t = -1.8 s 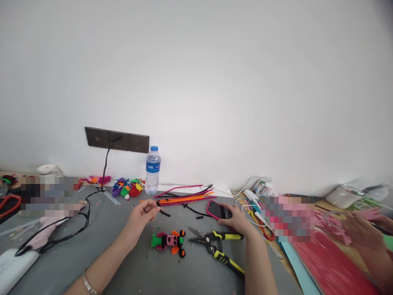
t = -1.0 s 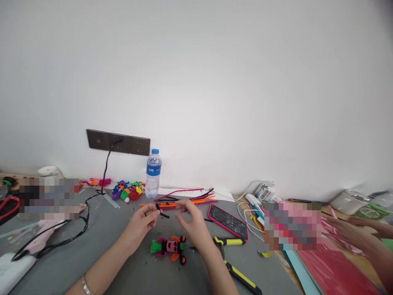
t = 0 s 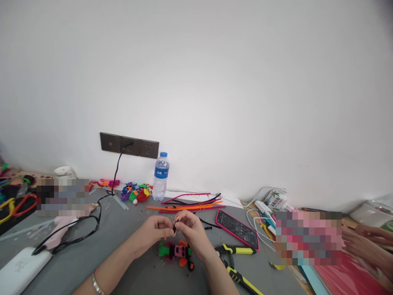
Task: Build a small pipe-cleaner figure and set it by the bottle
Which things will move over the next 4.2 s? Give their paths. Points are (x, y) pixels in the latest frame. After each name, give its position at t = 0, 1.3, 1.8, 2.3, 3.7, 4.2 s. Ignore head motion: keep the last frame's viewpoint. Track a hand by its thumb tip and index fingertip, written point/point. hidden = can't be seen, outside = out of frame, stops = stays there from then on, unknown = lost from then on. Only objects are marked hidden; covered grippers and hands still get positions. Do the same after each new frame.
short black pipe-cleaner piece: (174, 226) (174, 219) (171, 219) (174, 228) (176, 245) (175, 231)
left hand: (177, 230)/(174, 232) (174, 217)/(172, 225) (173, 219)/(170, 225) (177, 228)/(168, 238) (178, 246)/(175, 252) (178, 234)/(172, 244)
right hand: (175, 223)/(177, 222) (179, 221)/(179, 226) (177, 226)/(174, 231) (177, 231)/(179, 230) (176, 250)/(173, 243) (175, 235)/(170, 230)

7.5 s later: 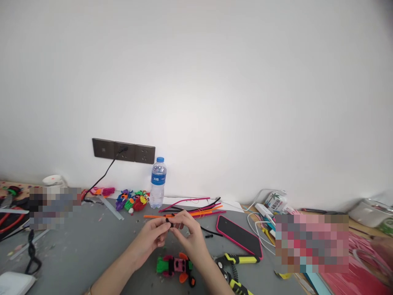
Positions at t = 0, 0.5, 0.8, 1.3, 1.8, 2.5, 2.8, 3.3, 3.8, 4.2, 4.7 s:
short black pipe-cleaner piece: (170, 223) (169, 222) (171, 224) (171, 226) (172, 228) (173, 234) (173, 241) (175, 225) (174, 227) stops
left hand: (171, 222)/(172, 229) (172, 222)/(168, 230) (172, 222)/(167, 233) (172, 226)/(170, 229) (172, 229)/(171, 228) (171, 232)/(170, 237) (171, 240)/(171, 244) (171, 225)/(172, 227) (173, 221)/(171, 229) (174, 223)/(170, 234) (174, 224)/(169, 234)
right hand: (173, 226)/(169, 223) (175, 225)/(173, 224) (175, 226)/(172, 226) (174, 227)/(173, 226) (175, 226)/(175, 228) (175, 235)/(174, 235) (175, 244)/(175, 242) (178, 229)/(180, 227) (175, 228)/(177, 226) (175, 230)/(175, 230) (174, 230)/(175, 231)

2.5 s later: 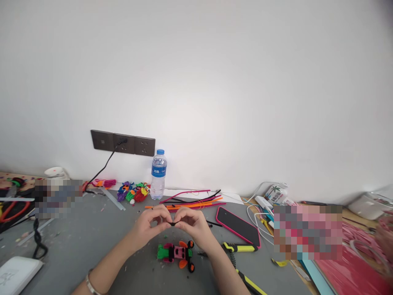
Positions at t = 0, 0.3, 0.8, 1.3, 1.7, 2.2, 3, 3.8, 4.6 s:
short black pipe-cleaner piece: (173, 224) (173, 231) (175, 216) (173, 217) (173, 220) (172, 220) (167, 228) stops
tiny black pipe-cleaner piece: (192, 214) (192, 214) (192, 214) (192, 214) (192, 214) (192, 214) (192, 214) (193, 211) (174, 223)
left hand: (170, 222)/(170, 226) (171, 229)/(171, 233) (170, 215)/(172, 217) (173, 212)/(171, 219) (174, 214)/(170, 224) (173, 215)/(169, 223) (168, 222)/(164, 230) (166, 210)/(160, 223) (174, 225)/(171, 231)
right hand: (175, 224)/(174, 225) (174, 233)/(175, 231) (178, 219)/(180, 217) (175, 218)/(177, 216) (175, 220)/(175, 220) (174, 220)/(175, 221) (210, 227)/(208, 227) (197, 213)/(193, 214) (180, 223)/(174, 219)

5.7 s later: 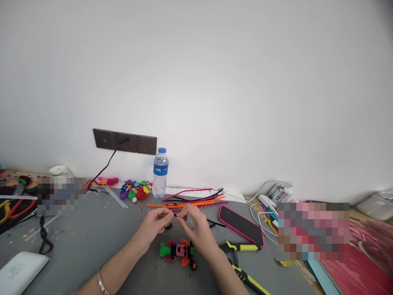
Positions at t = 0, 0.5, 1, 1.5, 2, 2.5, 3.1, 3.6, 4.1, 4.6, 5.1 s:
tiny black pipe-cleaner piece: (175, 216) (179, 224) (178, 224) (177, 220) (176, 216) (179, 219) stops
left hand: (176, 212)/(172, 221) (179, 221)/(175, 230) (181, 224)/(174, 232) (180, 217)/(171, 227) (177, 212)/(174, 222) (179, 219)/(177, 227) (178, 221)/(173, 229) (177, 217)/(172, 226) stops
right hand: (181, 216)/(183, 221) (183, 217)/(183, 223) (181, 219)/(181, 224) (180, 218)/(181, 221) (181, 218)/(183, 224) (184, 216)/(185, 220) (181, 220)/(180, 223) (177, 224)/(179, 223) (178, 220)/(178, 220) stops

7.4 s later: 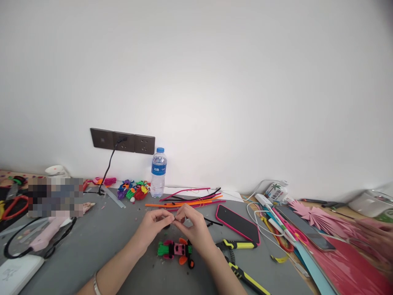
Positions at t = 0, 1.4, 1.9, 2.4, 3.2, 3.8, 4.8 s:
short black pipe-cleaner piece: hidden hidden hidden hidden (167, 226) (172, 219) (166, 216)
left hand: (175, 214)/(174, 223) (172, 218)/(170, 225) (172, 219)/(169, 227) (171, 218)/(169, 226) (162, 228)/(165, 230) (170, 220)/(170, 219) (167, 218)/(168, 220)
right hand: (175, 220)/(180, 225) (173, 221)/(172, 222) (172, 222)/(175, 227) (175, 218)/(175, 223) (185, 210)/(181, 214) (177, 218)/(176, 219) (69, 267)/(64, 219)

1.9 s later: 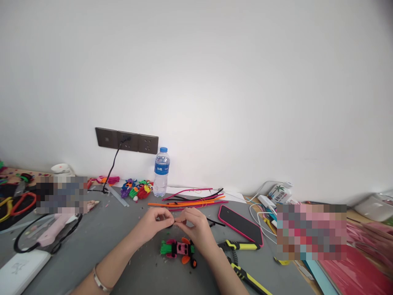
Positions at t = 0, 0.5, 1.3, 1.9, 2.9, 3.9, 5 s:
short black pipe-cleaner piece: hidden hidden (170, 225) (175, 218) (169, 215) hidden hidden
pale pink hot glue gun: (57, 226) (57, 226) (57, 226) (57, 226) (57, 226) (72, 223) (171, 180)
left hand: (175, 218)/(172, 226) (174, 217)/(172, 225) (165, 227)/(167, 229) (172, 219)/(173, 218) (170, 217)/(171, 219) (169, 218)/(171, 222) (163, 203)/(164, 203)
right hand: (175, 221)/(177, 226) (178, 217)/(178, 222) (188, 209)/(183, 213) (179, 217)/(178, 218) (76, 262)/(72, 216) (92, 245)/(104, 227) (170, 183)/(160, 186)

